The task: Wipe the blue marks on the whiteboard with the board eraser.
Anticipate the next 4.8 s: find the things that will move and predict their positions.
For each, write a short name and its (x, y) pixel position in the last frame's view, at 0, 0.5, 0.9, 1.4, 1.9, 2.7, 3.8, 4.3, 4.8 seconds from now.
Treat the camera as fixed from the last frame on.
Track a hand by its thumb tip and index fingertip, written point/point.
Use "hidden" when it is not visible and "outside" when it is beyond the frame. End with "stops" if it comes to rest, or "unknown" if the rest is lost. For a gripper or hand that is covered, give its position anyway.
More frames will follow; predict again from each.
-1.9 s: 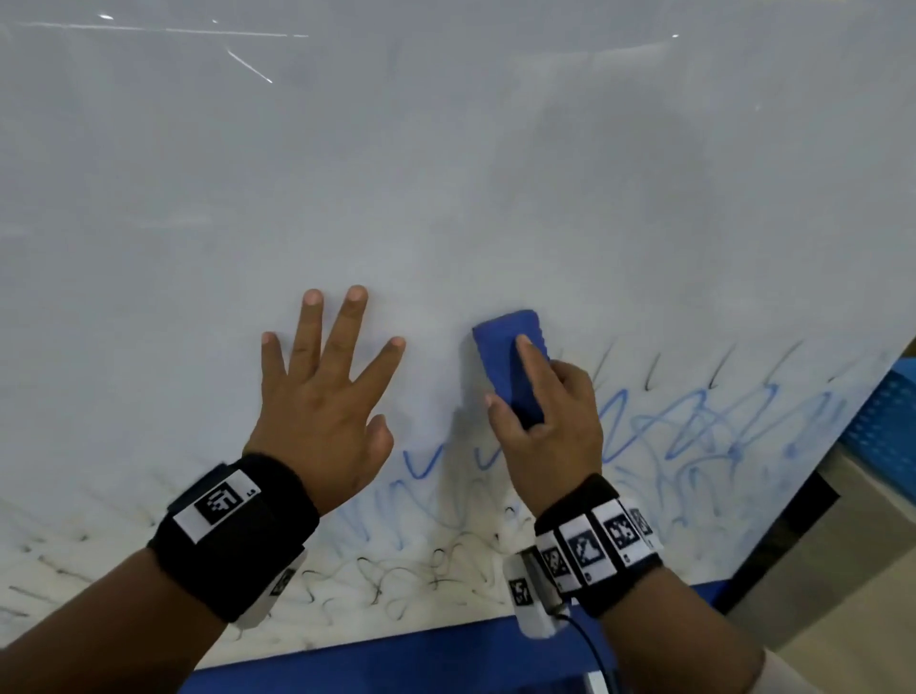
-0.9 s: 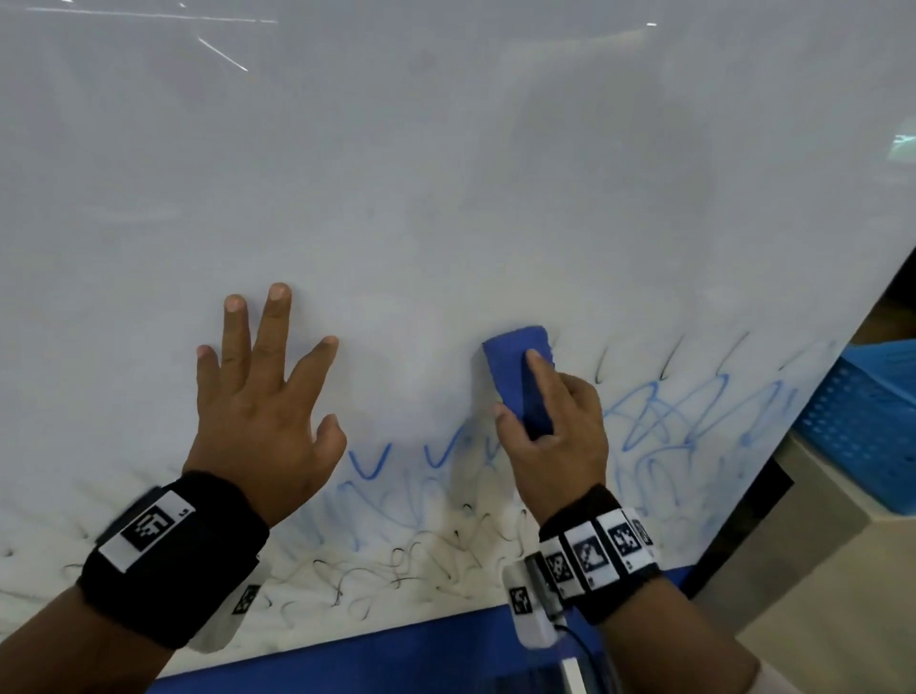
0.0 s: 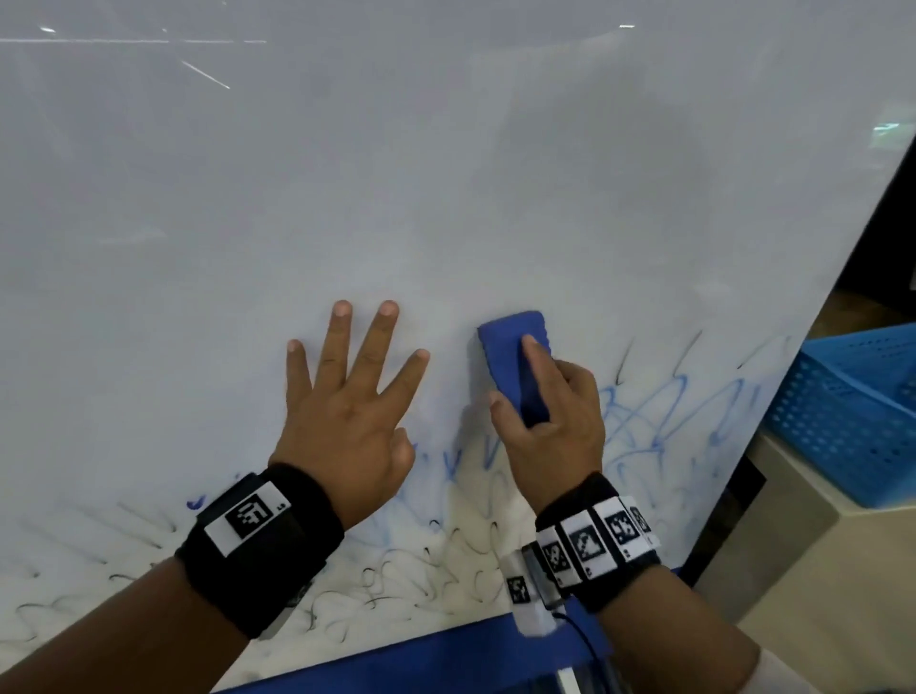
blue board eraser: (517, 365) (562, 350) (552, 408) (570, 403) (581, 399) (639, 453) (692, 404) (722, 391) (751, 384)
left hand: (391, 445)/(409, 359) (380, 447)/(402, 361) (391, 456)/(404, 364) (390, 465)/(405, 372) (417, 456)/(426, 373) (506, 418)/(509, 338) (566, 417)/(588, 344) (597, 422)/(624, 354) (621, 415)/(626, 353)
right hand: (496, 399)/(530, 341) (539, 381)/(577, 326) (531, 436)/(561, 382) (548, 424)/(578, 374) (562, 430)/(596, 374) (621, 482)/(642, 423) (671, 428)/(703, 384) (708, 413)/(738, 375) (731, 402)/(769, 366)

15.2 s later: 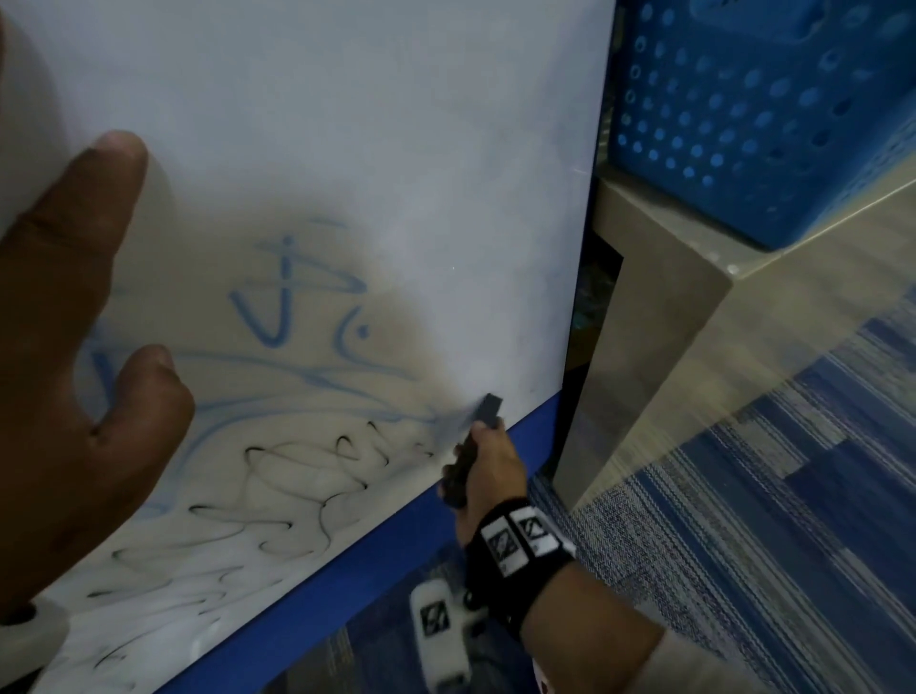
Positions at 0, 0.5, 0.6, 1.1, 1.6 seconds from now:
blue board eraser: hidden hidden hidden (344, 363) (287, 400)

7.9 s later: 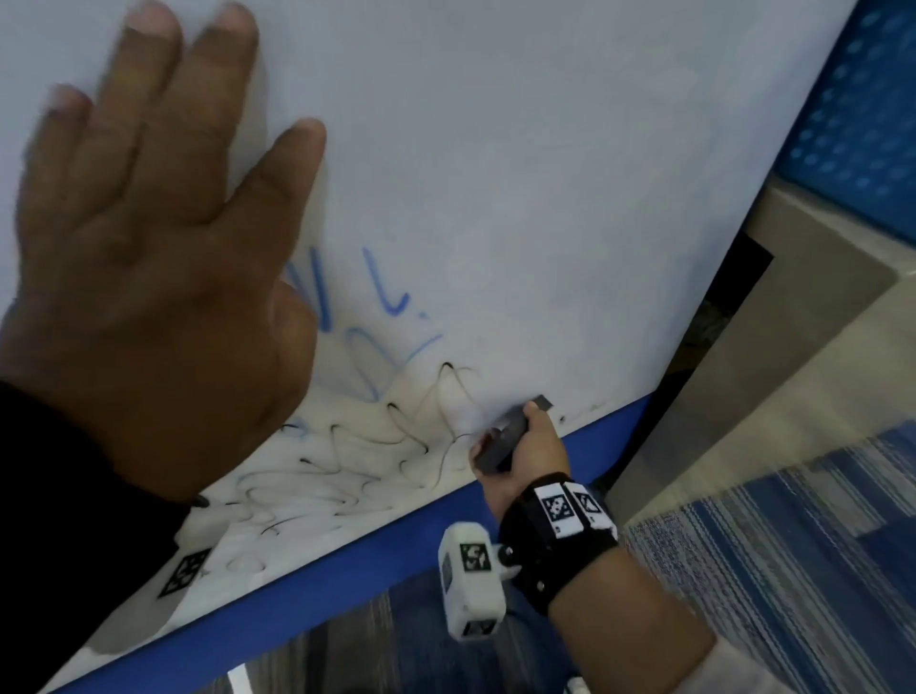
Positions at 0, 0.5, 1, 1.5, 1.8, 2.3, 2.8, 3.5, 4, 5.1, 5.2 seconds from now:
blue board eraser: hidden (303, 366) (457, 342) (448, 327) (391, 315) (408, 314) (402, 300) (183, 410) (79, 418) (235, 423) (185, 457)

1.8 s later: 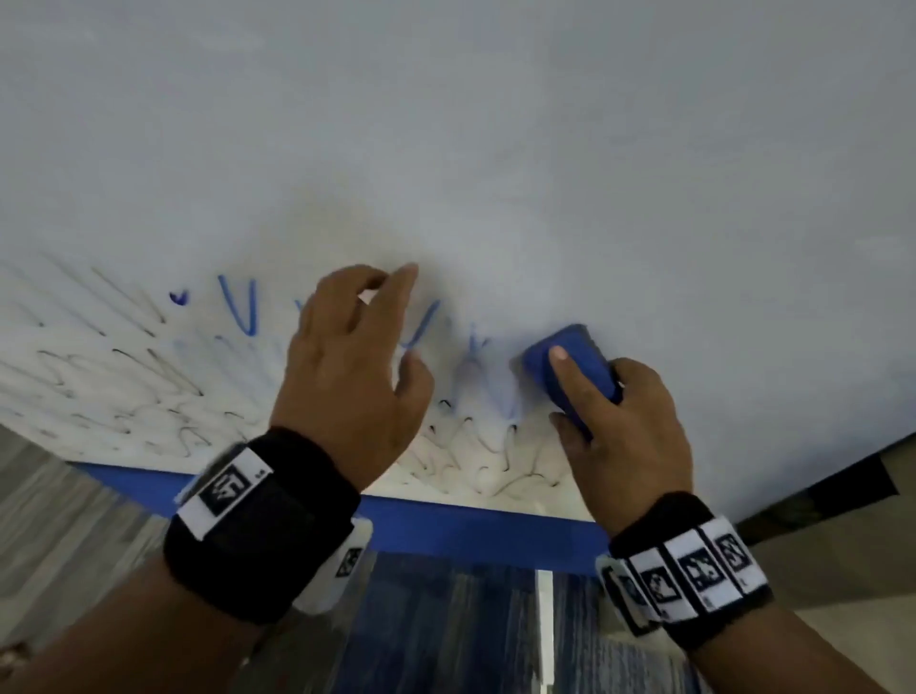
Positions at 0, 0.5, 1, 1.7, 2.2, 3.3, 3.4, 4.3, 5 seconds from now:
blue board eraser: (574, 378) (584, 382) (589, 373) (416, 365) (368, 341) (439, 389) (401, 393) (321, 348) (295, 364)
left hand: (406, 353)/(395, 275) (379, 385)/(373, 350) (181, 262)/(219, 143) (94, 223)/(130, 112) (84, 225)/(128, 114) (84, 238)/(132, 131) (76, 239)/(129, 131) (107, 254)/(128, 122) (68, 244)/(95, 121)
right hand: (560, 422)/(562, 347) (598, 447)/(567, 362) (596, 434)/(569, 349) (437, 421)/(396, 347) (391, 392)/(358, 321) (419, 428)/(438, 362) (388, 434)/(391, 366) (322, 400)/(305, 331) (292, 419)/(275, 341)

